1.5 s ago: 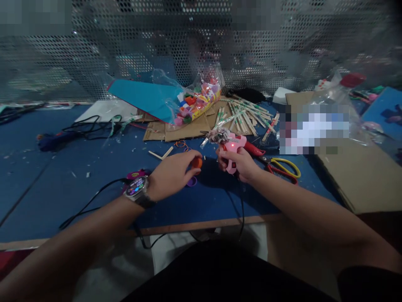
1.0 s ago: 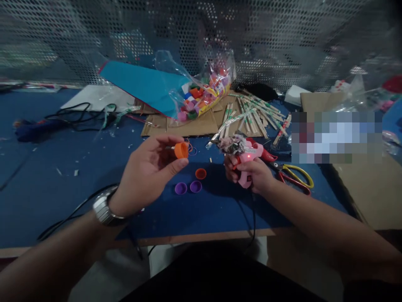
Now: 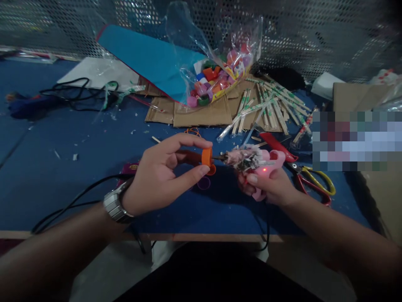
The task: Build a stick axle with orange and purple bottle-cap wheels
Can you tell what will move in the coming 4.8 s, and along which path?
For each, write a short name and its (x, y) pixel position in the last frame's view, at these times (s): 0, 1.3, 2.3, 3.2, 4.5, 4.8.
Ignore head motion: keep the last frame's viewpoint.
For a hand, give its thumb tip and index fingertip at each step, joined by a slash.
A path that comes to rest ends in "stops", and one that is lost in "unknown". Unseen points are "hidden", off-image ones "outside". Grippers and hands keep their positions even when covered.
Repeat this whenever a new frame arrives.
pink hot glue gun: (258, 162) (275, 140) (272, 143) (263, 159) stops
orange bottle cap: (207, 157) (192, 133) (201, 143) (208, 157) stops
left hand: (209, 170)/(212, 147) (192, 138)/(187, 123) (203, 149)/(197, 132) (210, 170)/(210, 145) (215, 178)/(212, 152) (215, 178)/(211, 152)
right hand: (245, 176)/(244, 180) (276, 137)/(258, 144) (274, 139)/(256, 146) (246, 180)/(247, 183) (242, 179)/(247, 186) (240, 179)/(246, 186)

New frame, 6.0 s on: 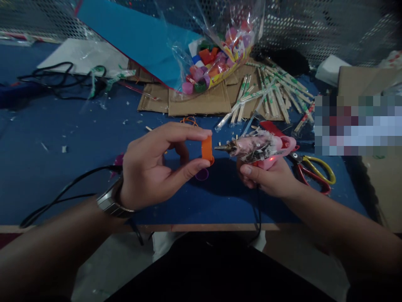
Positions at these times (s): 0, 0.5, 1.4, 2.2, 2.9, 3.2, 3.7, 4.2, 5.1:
left hand: (211, 163)/(210, 139) (211, 163)/(212, 139) (210, 163)/(212, 138) (210, 162)/(210, 137) (212, 164)/(209, 135) (211, 164)/(208, 134) (211, 167)/(208, 132) (212, 168)/(207, 131) (204, 159)/(204, 129)

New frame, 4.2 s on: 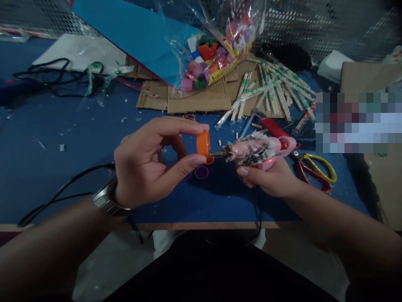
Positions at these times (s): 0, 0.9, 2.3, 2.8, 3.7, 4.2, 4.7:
left hand: (211, 166)/(206, 128) (203, 157)/(203, 126) (202, 159)/(196, 121) (202, 158)/(199, 121) (203, 161)/(207, 125) (202, 166)/(201, 127) (199, 166)/(200, 124)
right hand: (234, 170)/(241, 173) (233, 169)/(239, 172) (231, 170)/(234, 170) (232, 170)/(236, 172) (232, 171)/(241, 172) stops

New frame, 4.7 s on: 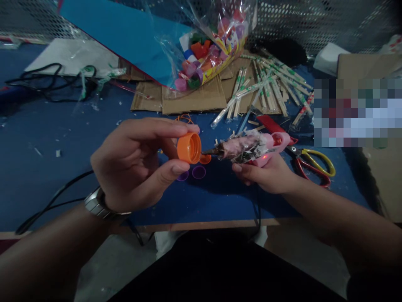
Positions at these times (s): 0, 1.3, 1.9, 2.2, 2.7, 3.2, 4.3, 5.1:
orange bottle cap: (189, 148) (191, 150) (191, 151) (191, 152) (193, 153) (193, 153) (197, 155) (198, 156)
left hand: (192, 166)/(189, 123) (193, 168)/(190, 126) (196, 171)/(194, 127) (196, 172)/(193, 129) (197, 171)/(195, 130) (199, 173)/(196, 131) (193, 168)/(202, 134) (199, 173)/(203, 138)
right hand: (229, 167)/(237, 171) (228, 166)/(241, 169) (228, 165)/(244, 172) (229, 164)/(245, 173) (228, 166)/(240, 170) (227, 167)/(242, 168) (228, 163)/(248, 172) (229, 164)/(246, 171)

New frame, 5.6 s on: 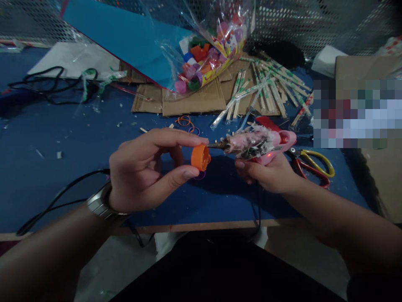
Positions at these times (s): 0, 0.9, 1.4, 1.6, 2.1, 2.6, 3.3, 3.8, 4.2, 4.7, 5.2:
left hand: (201, 174)/(204, 139) (202, 170)/(206, 140) (203, 172)/(207, 139) (202, 171)/(208, 139) (201, 171)/(204, 137) (202, 170)/(201, 137) (202, 165)/(200, 141) (205, 168)/(202, 145) (204, 166)/(198, 144) (205, 168)/(197, 144) (205, 172)/(194, 138)
right hand: (229, 164)/(243, 170) (230, 167)/(242, 171) (230, 166)/(240, 172) (230, 167)/(240, 171) (236, 164)/(241, 167) (238, 164)/(245, 172) (238, 164)/(243, 175) (238, 163)/(243, 174) (239, 160)/(244, 172) (238, 160)/(242, 168) (234, 161)/(239, 165)

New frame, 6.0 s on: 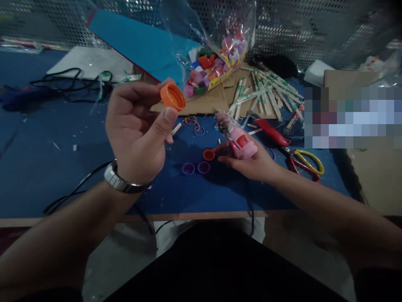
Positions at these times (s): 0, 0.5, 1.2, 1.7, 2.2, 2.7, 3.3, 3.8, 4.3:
pink hot glue gun: (237, 137) (226, 131) (287, 126) (280, 132) (291, 133) (284, 142) stops
orange bottle cap: (173, 97) (169, 91) (252, 151) (237, 151) (232, 151) (233, 153) (235, 156) stops
orange bottle cap: (209, 154) (208, 149) (253, 148) (245, 146) (250, 149) (243, 156) stops
left hand: (178, 117)/(154, 95) (176, 112)/(159, 91) (251, 168)/(240, 141) (237, 161)/(227, 144) (233, 169)/(227, 145) (234, 170)/(234, 146) (233, 171)/(237, 147) (235, 171)/(237, 148) (235, 168)/(238, 150)
right hand: (217, 158)/(222, 146) (207, 157)/(215, 137) (239, 161)/(249, 141) (240, 156)/(248, 145) (247, 160)/(255, 146) (240, 170)/(242, 152) (238, 170)/(239, 155) stops

